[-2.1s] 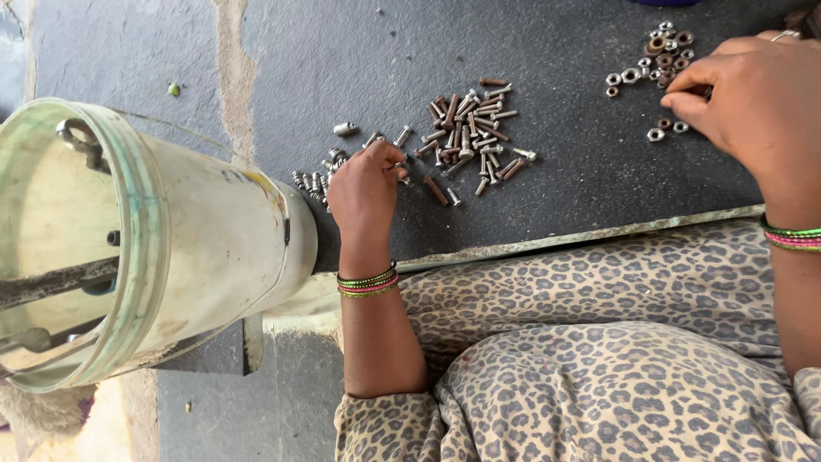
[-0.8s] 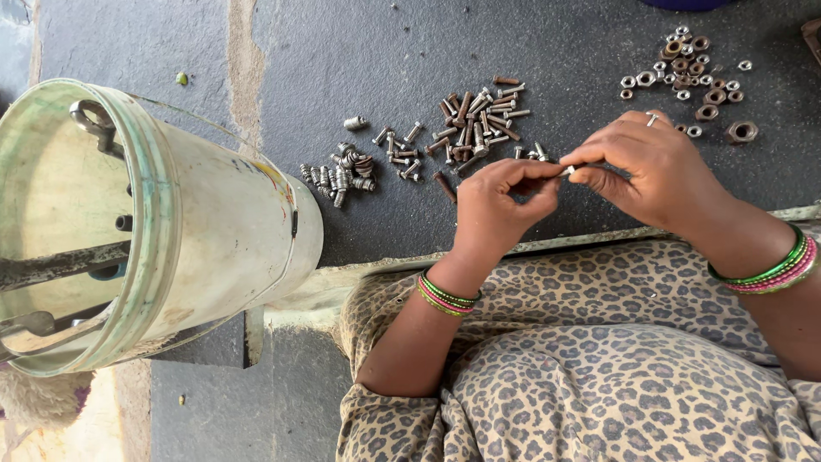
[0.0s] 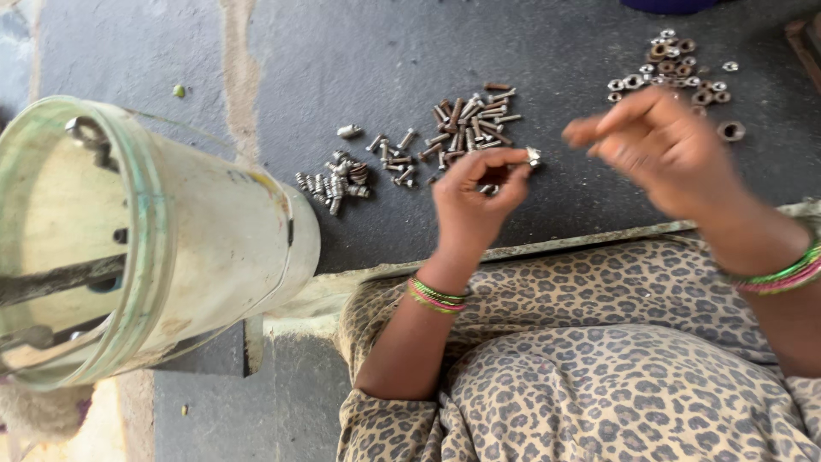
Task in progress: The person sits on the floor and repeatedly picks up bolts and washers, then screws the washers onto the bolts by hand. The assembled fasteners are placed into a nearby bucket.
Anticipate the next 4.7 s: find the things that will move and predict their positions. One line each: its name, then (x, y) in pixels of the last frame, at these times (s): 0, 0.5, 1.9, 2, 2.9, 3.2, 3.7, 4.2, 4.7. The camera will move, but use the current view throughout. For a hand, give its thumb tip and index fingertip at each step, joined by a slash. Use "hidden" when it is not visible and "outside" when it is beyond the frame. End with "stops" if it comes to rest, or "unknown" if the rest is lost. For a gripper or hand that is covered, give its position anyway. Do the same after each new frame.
short silver bolt: (527, 158) (401, 162) hidden hidden hidden hidden hidden hidden hidden
small silver nut: (534, 158) (409, 159) hidden hidden hidden hidden hidden hidden hidden
slim silver bolt: hidden hidden (542, 190) (543, 189) (527, 173) (483, 174) (395, 167) hidden hidden
small silver nut: hidden (715, 90) (557, 182) (559, 182) (538, 167) (494, 172) (404, 166) hidden hidden
silver hex nut: (730, 67) (730, 67) (730, 67) (730, 67) (730, 67) (729, 61) (728, 54) (571, 146) (555, 161)
left hand: (525, 166)/(523, 151) (403, 164)/(400, 153) (538, 197)/(533, 191) (540, 198)/(535, 192) (521, 183)/(516, 176) (480, 178)/(481, 168) (399, 170)/(390, 143) (511, 170)/(530, 143) (519, 162)/(527, 145)
right hand: (607, 144)/(605, 128) (723, 92)/(736, 82) (562, 189)/(556, 177) (561, 189)/(557, 176) (592, 166)/(582, 147) (664, 85)/(656, 78) (734, 62)/(730, 52) (575, 154)/(567, 137) (559, 175)/(554, 155)

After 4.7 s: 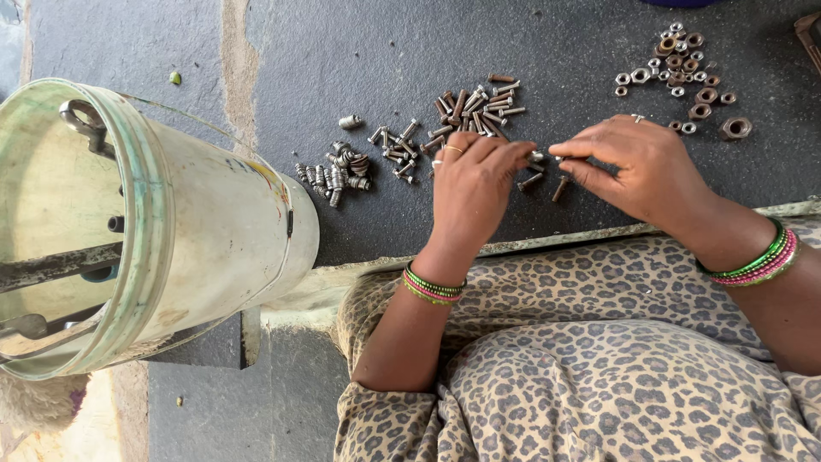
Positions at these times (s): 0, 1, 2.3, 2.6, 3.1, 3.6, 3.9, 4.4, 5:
silver hex nut: (559, 158) (566, 171) (377, 150) (391, 159) hidden hidden hidden hidden hidden
steel bolt: (530, 159) (558, 173) (371, 155) (388, 163) hidden hidden hidden hidden hidden
short steel bolt: hidden hidden hidden hidden (530, 185) (551, 180) (556, 192) (534, 160) (392, 152)
small steel nut: hidden hidden (675, 92) (665, 93) (597, 152) (562, 179) (564, 190) (539, 158) (399, 154)
left hand: (523, 157)/(531, 141) (557, 181)/(551, 170) (376, 152)/(369, 152) (395, 168)/(384, 160) (534, 189)/(524, 183) (552, 184)/(548, 178) (555, 198)/(552, 191) (532, 170)/(530, 157) (392, 146)/(385, 144)
right hand: (563, 172)/(558, 151) (568, 187)/(569, 163) (683, 81)/(706, 83) (663, 93)/(698, 86) (596, 165)/(599, 146) (570, 190)/(564, 175) (567, 200)/(567, 182) (609, 147)/(606, 136) (634, 98)/(624, 86)

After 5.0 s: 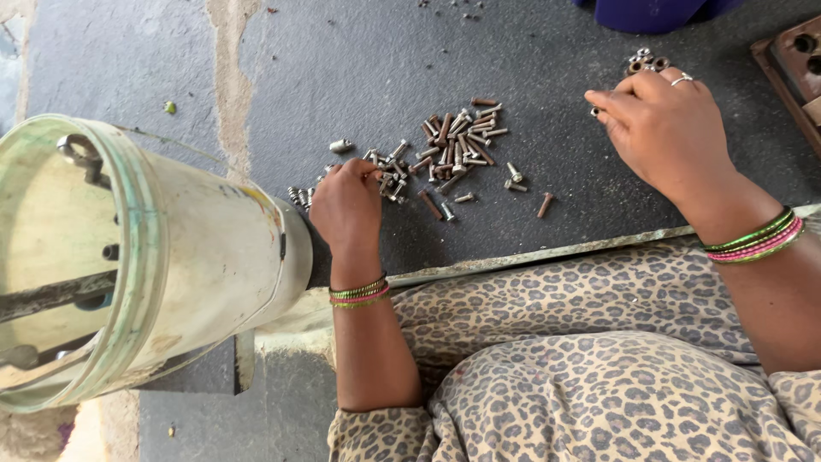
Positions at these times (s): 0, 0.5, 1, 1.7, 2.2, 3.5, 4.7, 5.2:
small tarnished nut: (595, 112) (579, 130) (559, 147) (524, 187) (526, 189) (529, 208) hidden hidden
gray hex bolt: hidden hidden (475, 185) (514, 197) (519, 193) (521, 211) hidden hidden
small steel hex nut: hidden hidden hidden hidden hidden hidden (622, 139) (541, 180)
left hand: (377, 170)/(369, 168) (446, 189)/(439, 170) (469, 189)/(478, 178) (509, 187)/(505, 178) (517, 194)/(516, 184) (526, 213)/(520, 212) (490, 190)/(468, 186) (525, 195)/(510, 190)
right hand: (600, 113)/(590, 102) (581, 137)/(589, 128) (564, 158)/(563, 142) (532, 199)/(524, 180) (535, 200)/(527, 183) (532, 217)/(553, 218) (624, 150)/(620, 131) (549, 188)/(540, 171)

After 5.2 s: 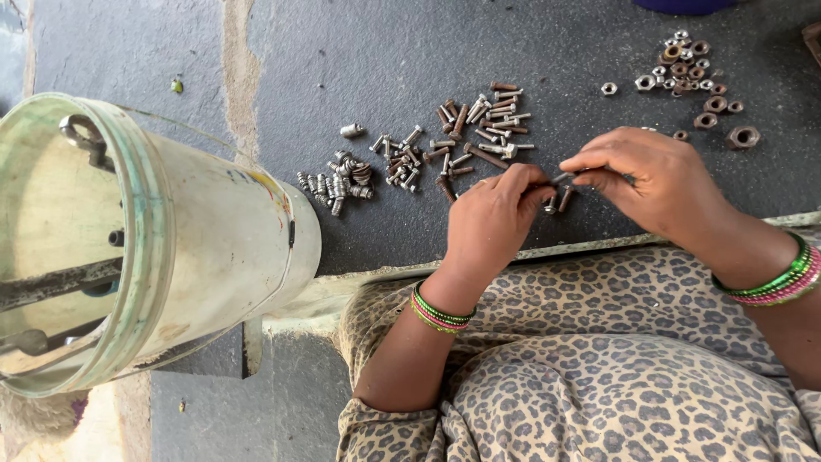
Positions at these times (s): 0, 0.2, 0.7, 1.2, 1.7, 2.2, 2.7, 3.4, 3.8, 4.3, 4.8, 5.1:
long dark bolt: (559, 178) (567, 184) (568, 189) (577, 209) (576, 193) (561, 238) (570, 195) (555, 179) (558, 177) (547, 169) hidden hidden
small steel hex nut: (571, 173) (577, 178) (577, 185) (589, 190) (582, 183) (570, 230) (576, 186) (563, 173) (564, 171) (555, 162) stops
left hand: (553, 189)/(537, 183) (562, 191)/(548, 181) (557, 196)/(548, 186) (568, 197)/(585, 214) (570, 192)/(579, 203) (564, 221)/(570, 243) (560, 202)/(562, 202) (552, 189)/(542, 185) (553, 188)/(541, 180) (542, 178)/(528, 174) (538, 172)/(523, 168) (515, 156)/(505, 148)
right hand: (579, 183)/(571, 164) (582, 187)/(578, 167) (580, 196)/(578, 171) (596, 183)/(597, 173) (607, 171)/(593, 145) (598, 237)/(591, 232) (585, 202)/(572, 154) (576, 186)/(568, 125) (576, 193)/(568, 159) (589, 172)/(565, 165) (584, 174)/(569, 151) (530, 236)/(514, 217)

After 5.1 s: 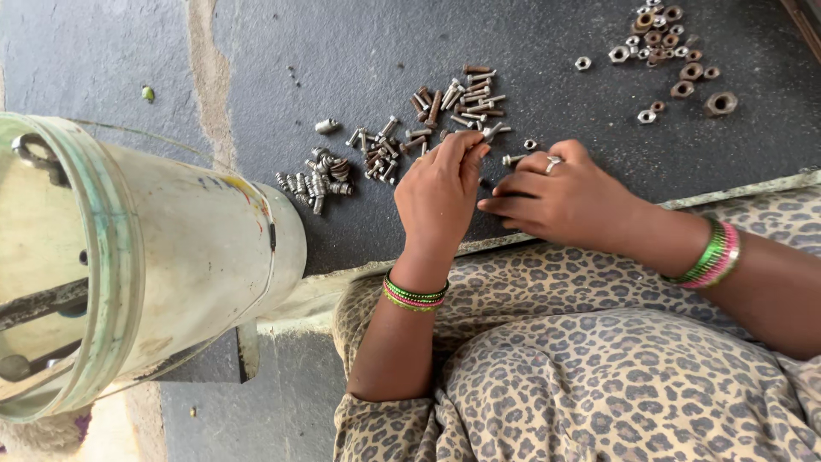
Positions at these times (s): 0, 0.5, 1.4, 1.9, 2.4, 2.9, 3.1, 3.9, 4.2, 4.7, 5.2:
thin gray bolt: (491, 132) (518, 146) (537, 167) (529, 162) (540, 163) (542, 167) (537, 171) (376, 141) hidden hidden hidden
small shiny nut: hidden (699, 54) (547, 160) (538, 156) (551, 158) (551, 162) (546, 168) (382, 134) hidden hidden hidden
thin brownish bolt: hidden hidden hidden hidden hidden hidden hidden hidden hidden (498, 162) (551, 178)
small shiny nut: hidden hidden hidden hidden hidden hidden hidden (672, 65) (687, 58) (554, 147) (562, 172)
left hand: (485, 145)/(475, 137) (510, 158)/(500, 149) (529, 176)/(528, 163) (523, 173)/(521, 157) (527, 176)/(529, 159) (532, 177)/(533, 160) (529, 177)/(532, 159) (372, 139)/(371, 132) (433, 148)/(426, 139) (504, 162)/(492, 159) (545, 189)/(543, 188)
right hand: (508, 224)/(491, 207) (701, 56)/(710, 49) (557, 174)/(546, 154) (556, 191)/(546, 155) (553, 172)/(556, 151) (555, 167)/(554, 155) (549, 183)/(546, 158) (675, 63)/(694, 51) (682, 61)/(697, 51) (559, 160)/(550, 139) (565, 182)/(554, 168)

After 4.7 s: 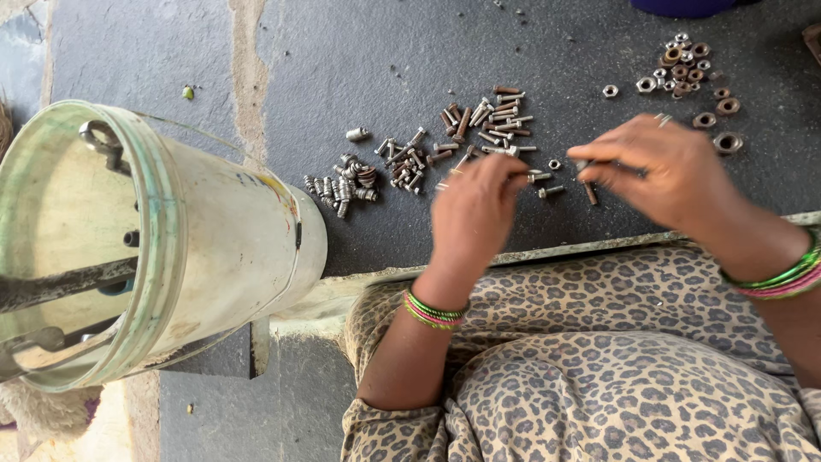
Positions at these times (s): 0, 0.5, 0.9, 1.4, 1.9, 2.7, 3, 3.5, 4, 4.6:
thin brownish bolt: (523, 176) (575, 195) (579, 194) (577, 198) (576, 196) (585, 196) (582, 193) (583, 198) (577, 193) (541, 167)
small shiny nut: (580, 164) (586, 190) (587, 191) (584, 193) (583, 194) (593, 191) (590, 189) (591, 193) (583, 191) (553, 199)
left hand: (530, 176)/(517, 173) (569, 205)/(566, 204) (568, 200)/(576, 203) (570, 198)/(578, 205) (569, 200)/(572, 203) (572, 206)/(577, 205) (572, 203)/(570, 203) (580, 209)/(568, 202) (579, 206)/(564, 198) (542, 172)/(533, 163)
right hand: (584, 177)/(576, 157) (588, 199)/(578, 184) (590, 198)/(580, 185) (598, 189)/(589, 187) (592, 197)/(588, 185) (590, 206)/(595, 183) (584, 211)/(591, 180) (584, 209)/(597, 188) (588, 185)/(607, 211) (560, 217)/(571, 184)

